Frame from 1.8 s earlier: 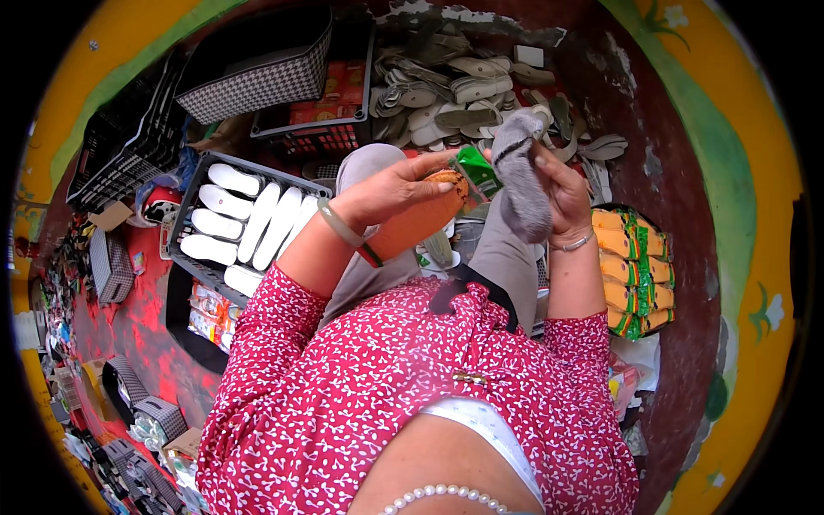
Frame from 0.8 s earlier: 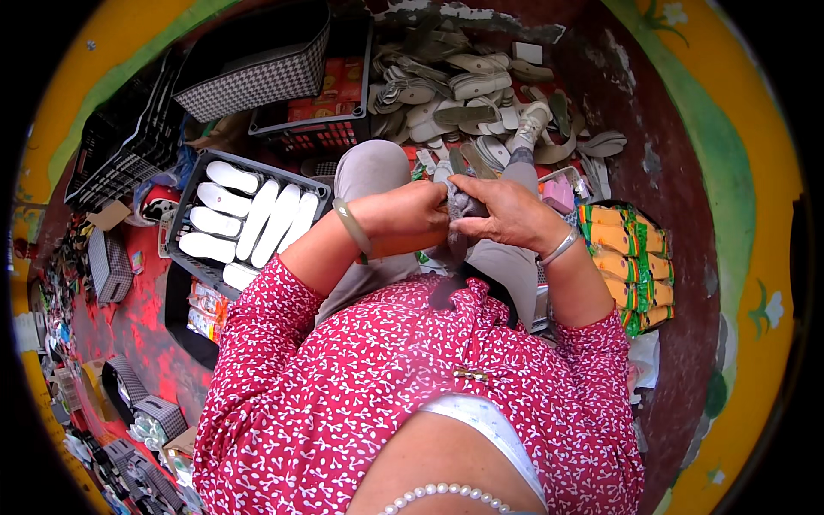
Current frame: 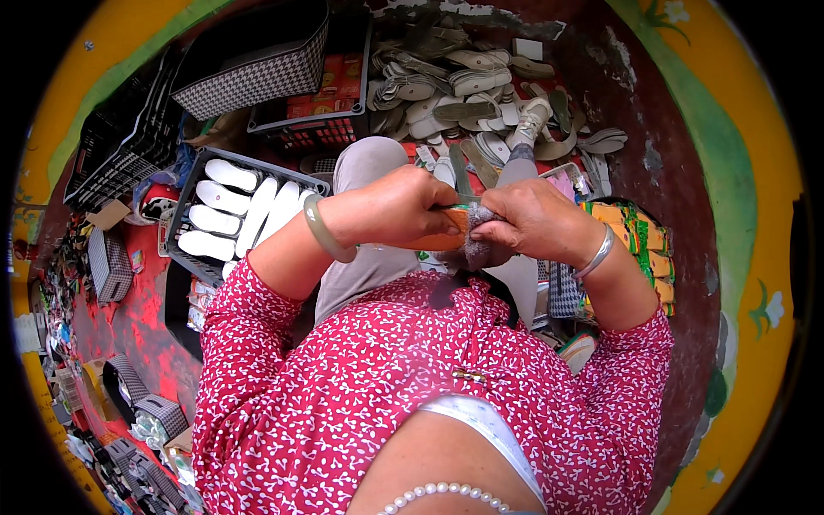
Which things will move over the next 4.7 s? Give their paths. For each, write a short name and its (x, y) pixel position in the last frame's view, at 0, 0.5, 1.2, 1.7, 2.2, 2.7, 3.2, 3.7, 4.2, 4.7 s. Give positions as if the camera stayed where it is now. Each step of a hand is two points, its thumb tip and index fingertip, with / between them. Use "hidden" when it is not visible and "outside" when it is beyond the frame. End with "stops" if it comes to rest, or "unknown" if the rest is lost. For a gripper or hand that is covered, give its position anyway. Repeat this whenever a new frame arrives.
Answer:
orange insoles in green and clear packet: (425, 238) (434, 242) (396, 208) (406, 206) (416, 224) (413, 208) (421, 219) (416, 188) (423, 199) (424, 223)
gray cloth: (480, 237) (497, 256) (522, 202) (506, 169) (433, 159) (509, 157) (441, 148) (490, 138) (482, 153) (406, 181)
left hand: (448, 230)/(446, 215) (437, 242)/(425, 228) (404, 186)/(415, 166) (422, 171)/(438, 153) (431, 196)/(454, 169) (422, 182)/(444, 154) (440, 195)/(459, 174) (413, 152)/(430, 127) (418, 171)/(443, 149) (379, 129)/(440, 130)
right hand: (483, 231)/(498, 216) (497, 247)/(528, 236) (583, 180)/(568, 182) (530, 175)/(521, 153) (430, 162)/(437, 128) (531, 124)/(518, 114) (442, 144)/(447, 121) (480, 147)/(492, 108) (495, 126)/(482, 130) (411, 186)/(410, 133)

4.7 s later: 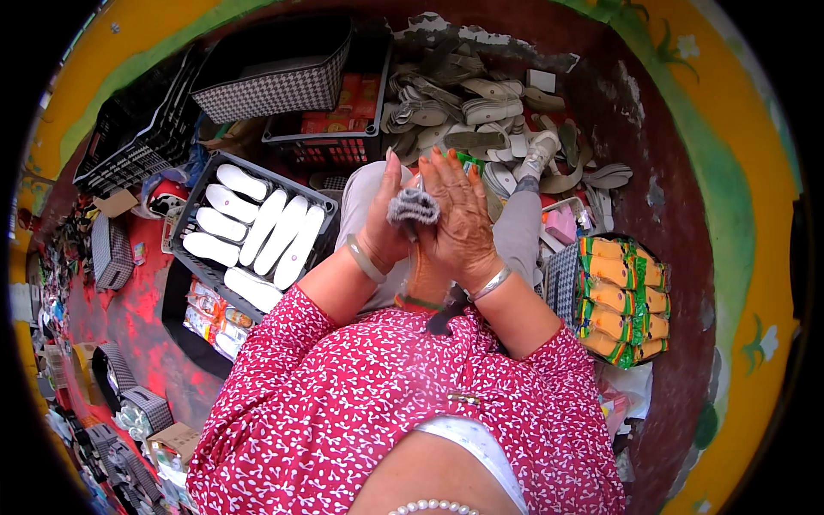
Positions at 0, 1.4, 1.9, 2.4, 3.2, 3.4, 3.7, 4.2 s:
orange insoles in green and clear packet: (429, 251) (438, 230) (450, 245) (457, 221) (437, 235) (421, 220) (436, 239) (444, 230)
gray cloth: (415, 209) (512, 167) (450, 150) (466, 181) (490, 232) (518, 197) (441, 189) (493, 159)
left hand: (392, 155)/(451, 161) (438, 215)/(456, 180) (455, 243)/(478, 196) (454, 201)/(460, 143) (434, 171)/(458, 181) (411, 153)/(442, 167) (426, 160)/(460, 164) (428, 163)/(467, 172)
right hand: (419, 214)/(422, 163) (502, 165)/(504, 148) (462, 160)/(460, 141) (476, 182)/(459, 174) (488, 185)/(470, 193) (538, 169)/(525, 156) (449, 193)/(448, 158) (497, 152)/(489, 142)

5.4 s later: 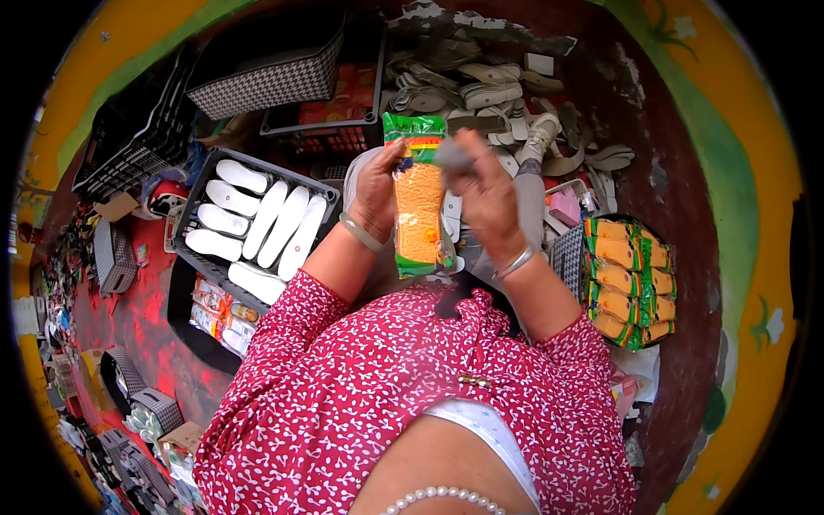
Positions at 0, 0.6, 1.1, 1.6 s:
orange insoles in green and clear packet: (420, 200) (435, 216) (431, 223) (430, 233)
gray cloth: (453, 158) (443, 128) (513, 179) (427, 175)
left hand: (402, 141)/(433, 138) (424, 162)/(460, 159) (421, 195)/(448, 184) (421, 227)/(444, 191)
right hand: (452, 173)/(454, 140) (440, 135)/(447, 112) (531, 137)/(522, 130) (429, 186)/(428, 153)

